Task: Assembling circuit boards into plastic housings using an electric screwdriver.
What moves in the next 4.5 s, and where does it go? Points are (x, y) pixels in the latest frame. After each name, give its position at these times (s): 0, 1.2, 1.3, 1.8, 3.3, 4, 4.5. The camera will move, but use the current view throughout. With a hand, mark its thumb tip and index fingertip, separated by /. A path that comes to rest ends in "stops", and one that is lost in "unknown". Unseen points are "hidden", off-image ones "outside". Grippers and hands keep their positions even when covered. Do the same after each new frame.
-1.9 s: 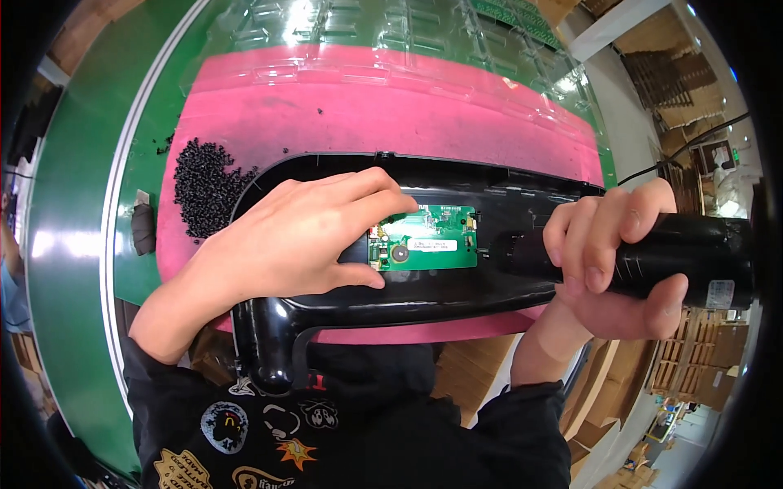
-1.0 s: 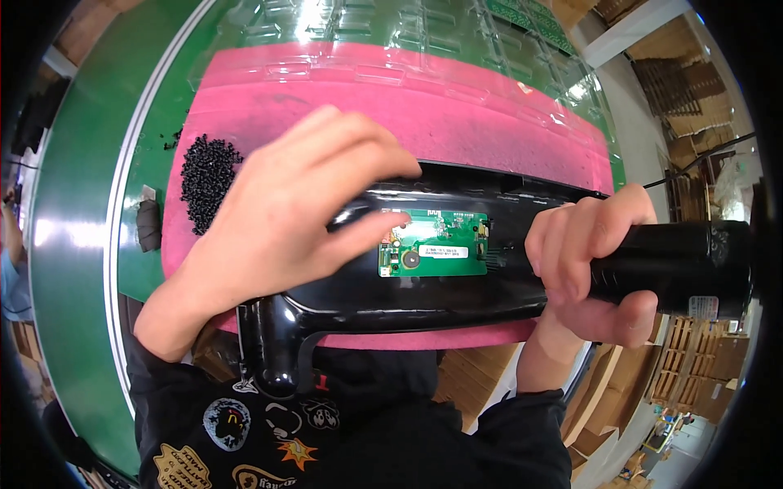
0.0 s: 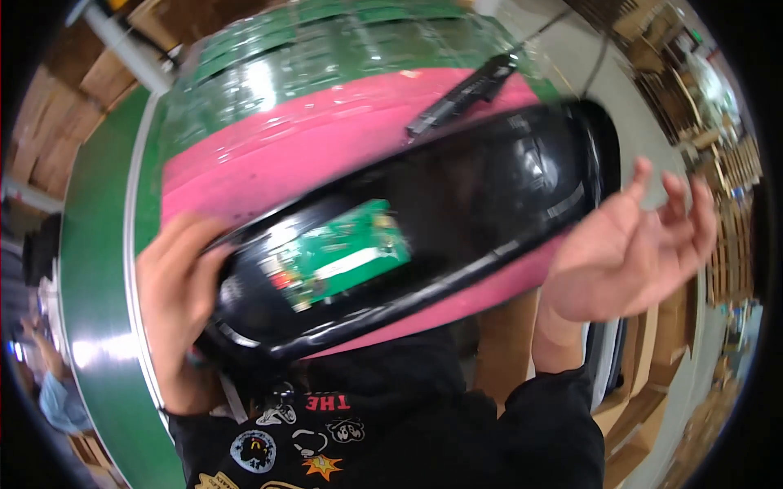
black plastic housing with green circuit board: (410, 235) (102, 406) stops
black plastic housing: hidden hidden hidden (659, 320) (373, 256) (375, 249) (375, 249)
green circuit board: hidden hidden hidden hidden (255, 38) (186, 146) (342, 338)
left hand: (203, 257)/(204, 233) (105, 367)/(97, 354) (141, 347)/(134, 325) (510, 425)/(556, 393) (283, 231)/(271, 213) (216, 207)/(219, 150) (302, 358)/(332, 332)
right hand: (647, 207)/(705, 194) (557, 330)/(569, 333) (565, 338)/(572, 347) (693, 344)/(687, 329) (278, 59)/(277, 41) (291, 237)/(246, 147) (412, 306)/(398, 282)

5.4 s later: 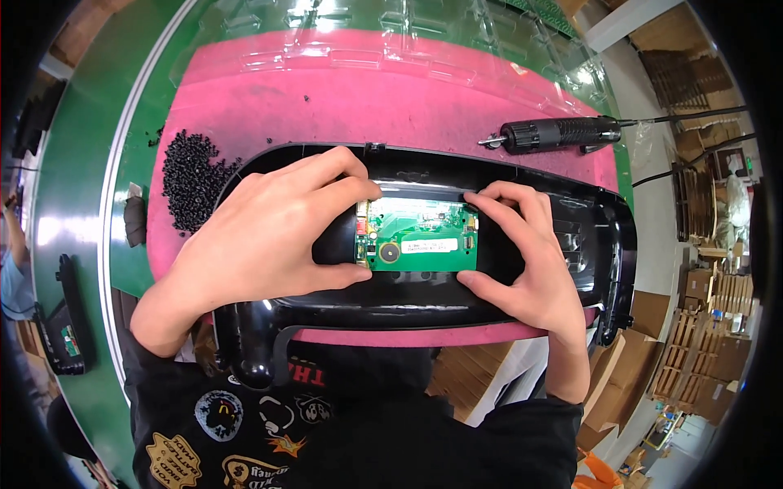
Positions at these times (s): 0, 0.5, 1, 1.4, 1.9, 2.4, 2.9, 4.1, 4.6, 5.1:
black electric screwdriver: (557, 133) (557, 133) (557, 133) (557, 133) (564, 114) (612, 126) (575, 259) (561, 306) (539, 312) (618, 277)
small black screw: hidden hidden hidden hidden hidden hidden (387, 224) (401, 251) (390, 254) (451, 229)
left hand: (345, 261)/(373, 195) (346, 268)/(371, 197) (342, 272)/(369, 200) (341, 274)/(373, 194) (359, 275)/(378, 186) (377, 243)/(371, 172) (360, 236)/(369, 205) (370, 250)/(378, 235) (366, 263)/(376, 242) (367, 247)/(352, 234)
right hand: (472, 276)/(475, 202) (473, 279)/(474, 202) (473, 280)/(476, 201) (492, 274)/(505, 192) (598, 85)/(613, 78) (687, 75)/(662, 61) (709, 291)/(665, 179) (709, 385)/(711, 300) (683, 430)/(701, 321) unknown

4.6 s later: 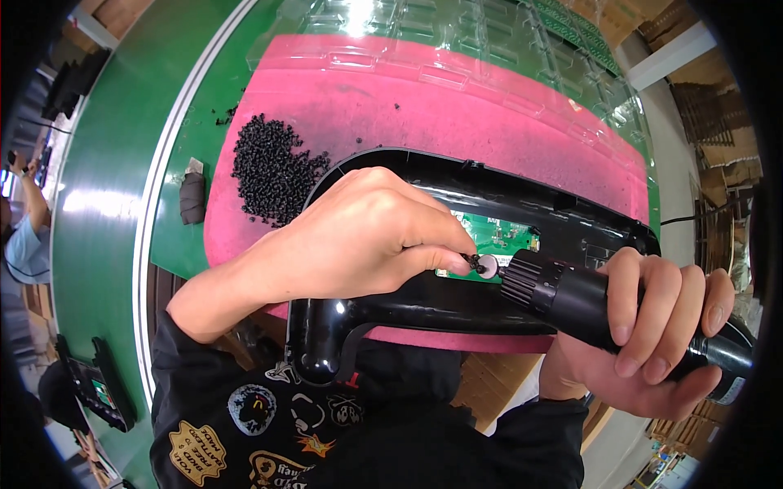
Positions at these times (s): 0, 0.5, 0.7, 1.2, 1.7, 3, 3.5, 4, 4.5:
black electric screwdriver: (614, 308) (662, 287) (656, 266) (640, 258) (642, 240) (611, 277) (607, 268) (603, 215) (589, 200)
small black screw: (473, 262) (544, 244) (541, 238) (536, 237) hidden hidden hidden hidden hidden
left hand: (450, 268)/(462, 249) (452, 253)/(439, 240) (448, 232)/(420, 232) (441, 256)/(447, 245) (420, 253)/(424, 248) (447, 241)/(455, 221) (433, 235)/(442, 219) (440, 208)/(409, 214) (433, 227)/(425, 213)

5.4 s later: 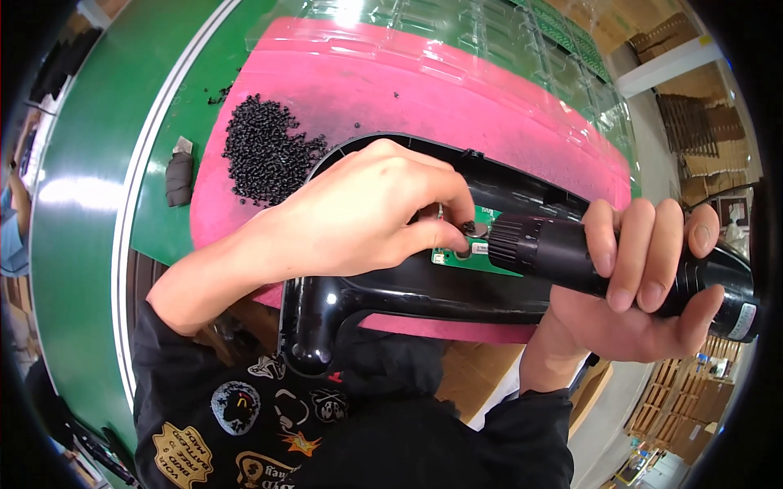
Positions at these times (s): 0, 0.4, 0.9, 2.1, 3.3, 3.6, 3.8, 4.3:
black electric screwdriver: (612, 263) (615, 259) (601, 262) (613, 292) (641, 280) (643, 272) (651, 270) (618, 180)
black plastic housing: (477, 237) (477, 237) (477, 237) (477, 237) (477, 237) (477, 237) (477, 237) (492, 273)
green circuit board: (480, 242) (480, 242) (480, 242) (480, 242) (480, 242) (480, 242) (480, 242) (481, 265)
small black screw: hidden hidden hidden (468, 249) (537, 256) hidden hidden hidden
left hand: (448, 239)/(448, 220) (432, 214)/(433, 207) (440, 204)/(433, 191) (449, 253)/(448, 235) (406, 263)/(456, 211) (405, 263)/(454, 212) (418, 258)/(459, 210) (407, 194)/(399, 180)
right hand: (718, 301)/(703, 245) (672, 262)/(631, 196) (620, 318)/(599, 237) (705, 359)/(705, 283) (679, 294)/(666, 248) (662, 283)/(641, 242) (664, 283)/(639, 232) (662, 203)/(647, 182)

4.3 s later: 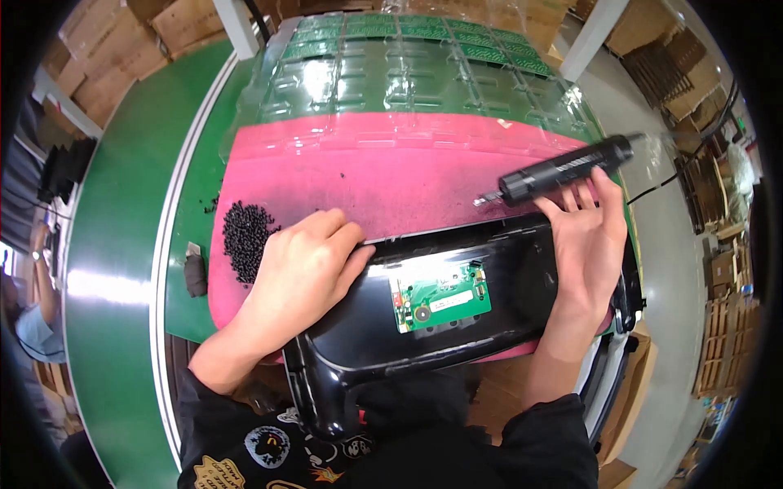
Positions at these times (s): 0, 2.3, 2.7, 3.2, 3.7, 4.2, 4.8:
black plastic housing: (462, 298) (99, 368) stops
green circuit board: (440, 295) (97, 364) stops
black plastic housing: hidden hidden hidden (681, 401) (560, 322) (508, 309) (484, 294)
green circuit board: hidden hidden hidden hidden hidden (552, 50) (533, 39)
left hand: (363, 254)/(354, 244) (153, 331)/(134, 306) (156, 310)/(126, 284) (390, 427)/(411, 422) (453, 414)/(437, 397) (447, 266)/(442, 226) (417, 239)/(389, 224)
right hand: (602, 174)/(585, 160) (501, 400)/(508, 393) (550, 400)/(557, 391) (674, 429)/(675, 432) (593, 377)/(596, 367) (550, 99)/(547, 72) (531, 75)/(520, 48)

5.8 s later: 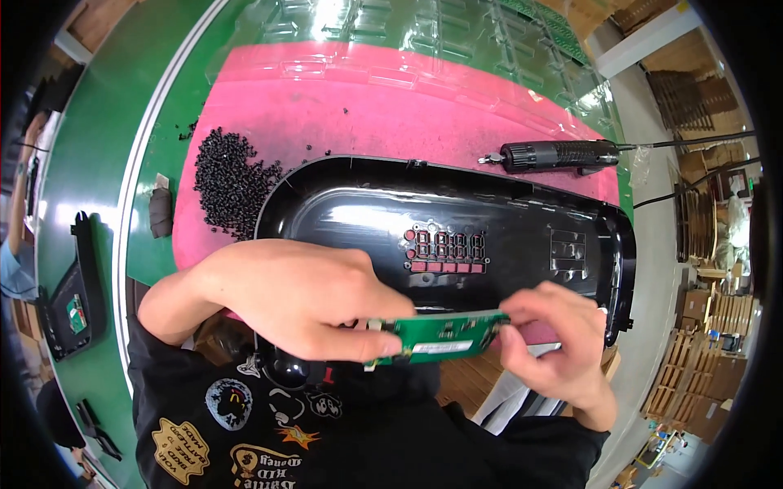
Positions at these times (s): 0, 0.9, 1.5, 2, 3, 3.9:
black electric screwdriver: (557, 155) (557, 155) (557, 155) (557, 155) (561, 144) (577, 170)
green circuit board: (438, 337) (451, 253) (431, 232) (431, 232) (422, 225) (422, 225)
left hand: (382, 351)/(402, 339) (377, 286)/(421, 207) (361, 270)/(399, 193) (363, 270)/(402, 194) (281, 160)/(289, 145) (308, 131)/(305, 123)
right hand: (504, 326)/(510, 305) (492, 320)/(509, 235) (478, 277)/(484, 212) (482, 277)/(487, 211) (594, 127)/(602, 118) (679, 172)/(652, 133)

